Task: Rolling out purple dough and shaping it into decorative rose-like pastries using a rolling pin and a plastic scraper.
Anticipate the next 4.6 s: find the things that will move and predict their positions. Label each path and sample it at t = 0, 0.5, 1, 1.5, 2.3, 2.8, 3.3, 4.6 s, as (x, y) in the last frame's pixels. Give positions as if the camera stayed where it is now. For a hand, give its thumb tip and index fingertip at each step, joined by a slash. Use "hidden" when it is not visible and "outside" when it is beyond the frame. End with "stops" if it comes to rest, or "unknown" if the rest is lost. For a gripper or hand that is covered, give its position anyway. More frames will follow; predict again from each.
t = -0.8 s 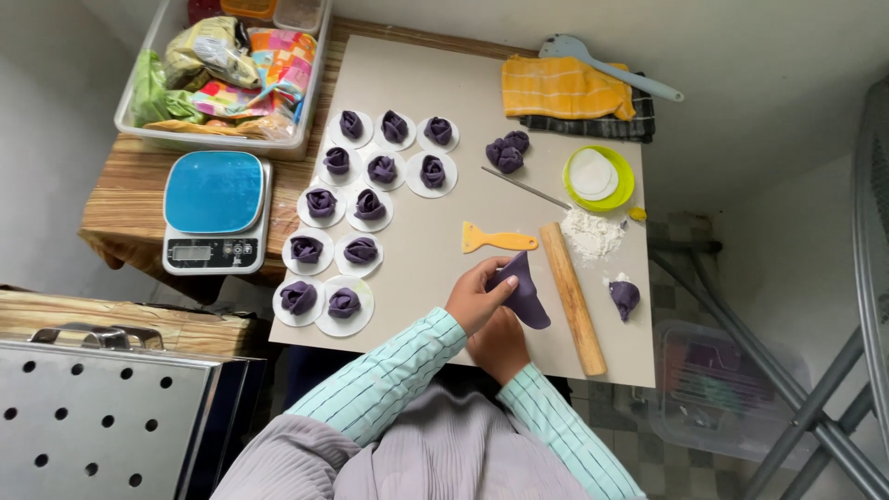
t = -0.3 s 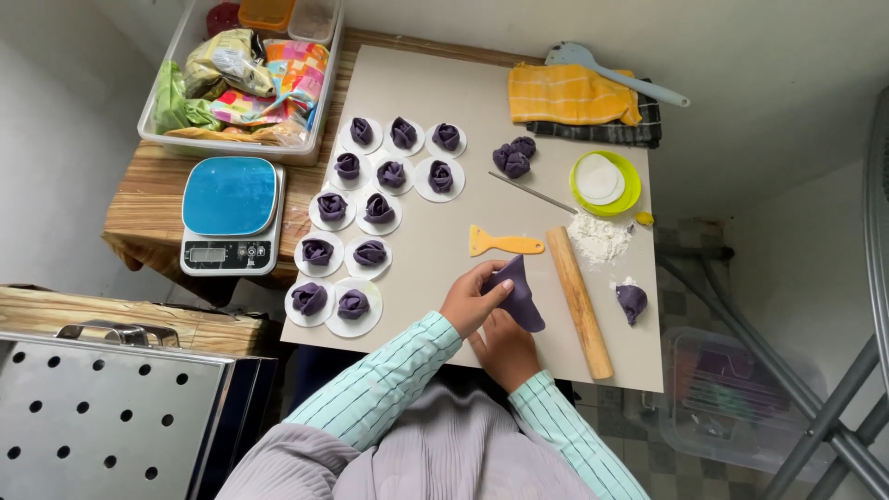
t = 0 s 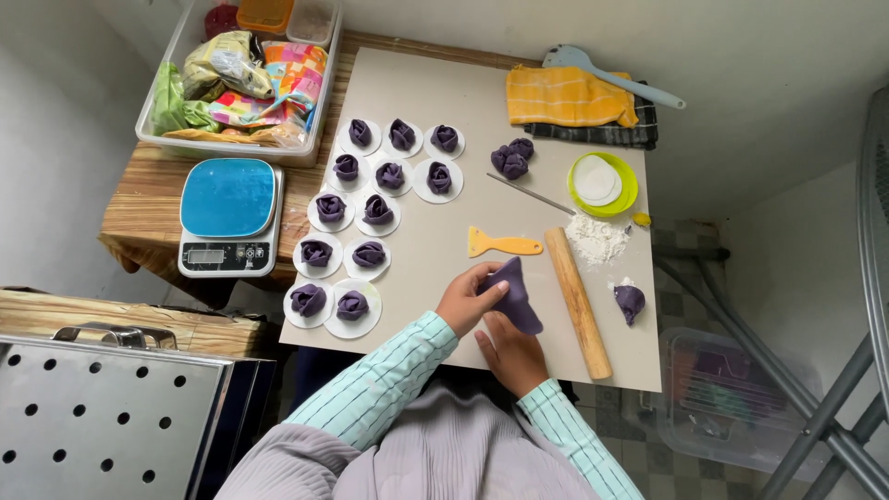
flat purple dough sheet: (515, 296) (476, 309) (494, 307) (493, 304) (487, 300) stops
wooden rolling pin: (578, 303) (578, 303) (578, 303) (578, 303) (578, 303) (578, 303) (575, 297) (482, 315)
left hand: (508, 284)/(510, 267) (476, 310)/(473, 283) (484, 302)/(482, 277) (476, 303)/(467, 289) (481, 318)/(482, 284) (471, 329)/(469, 292) (454, 323)/(439, 289) (453, 305)/(436, 271)
right hand: (477, 334)/(484, 314) (520, 312)/(519, 285) (499, 310)/(503, 298) (497, 305)/(509, 310) (473, 329)/(493, 291) (470, 341)/(485, 297) (572, 323)/(594, 306) (512, 320)/(524, 289)

